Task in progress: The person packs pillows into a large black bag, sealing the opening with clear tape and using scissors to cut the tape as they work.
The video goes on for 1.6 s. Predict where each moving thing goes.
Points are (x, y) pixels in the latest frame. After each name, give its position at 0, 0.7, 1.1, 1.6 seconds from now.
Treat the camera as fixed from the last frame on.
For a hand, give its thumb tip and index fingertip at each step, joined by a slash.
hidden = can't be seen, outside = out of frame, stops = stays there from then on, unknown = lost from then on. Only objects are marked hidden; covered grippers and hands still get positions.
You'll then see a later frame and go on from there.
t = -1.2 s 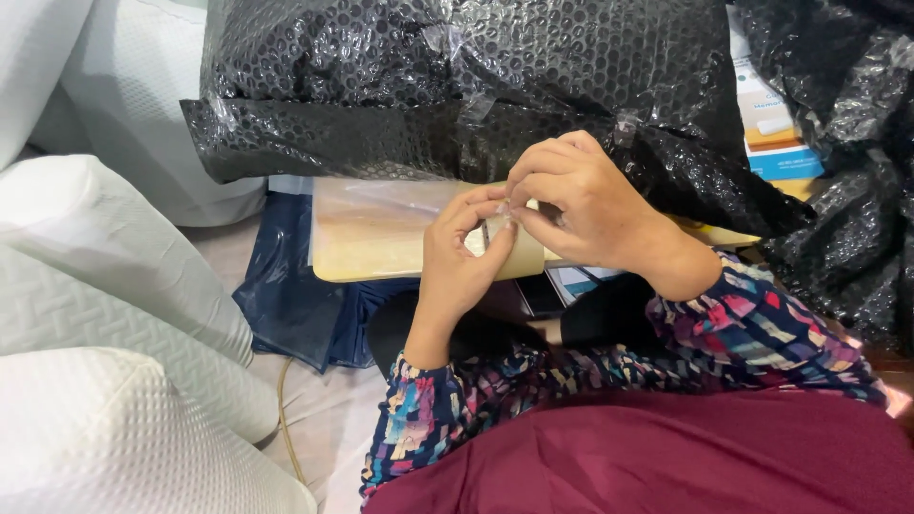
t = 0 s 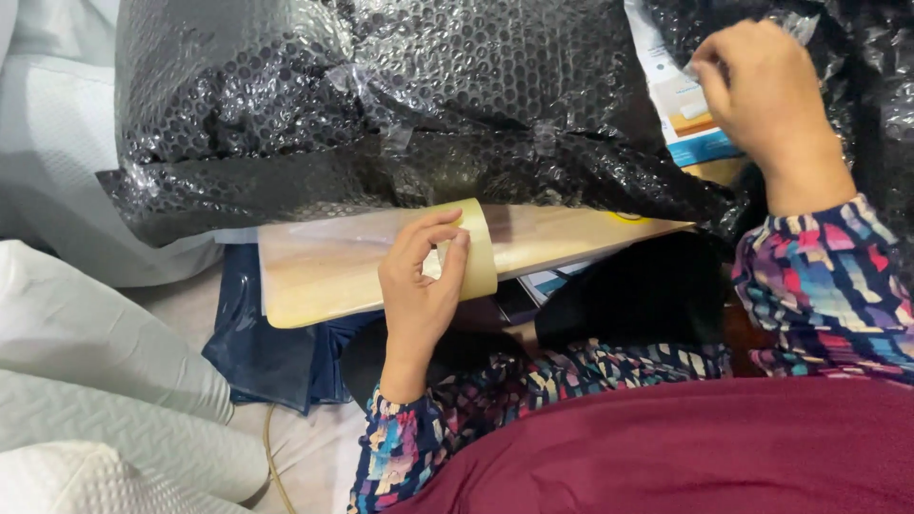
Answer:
roll of clear tape: (457, 251) (493, 232) (490, 240) (482, 242)
left hand: (461, 234)/(466, 241) (492, 217)/(498, 224) (487, 227)/(488, 225) (490, 230)/(464, 218)
right hand: (702, 64)/(704, 66) (727, 157)/(733, 149) (506, 233)/(490, 200) (496, 243)/(479, 208)

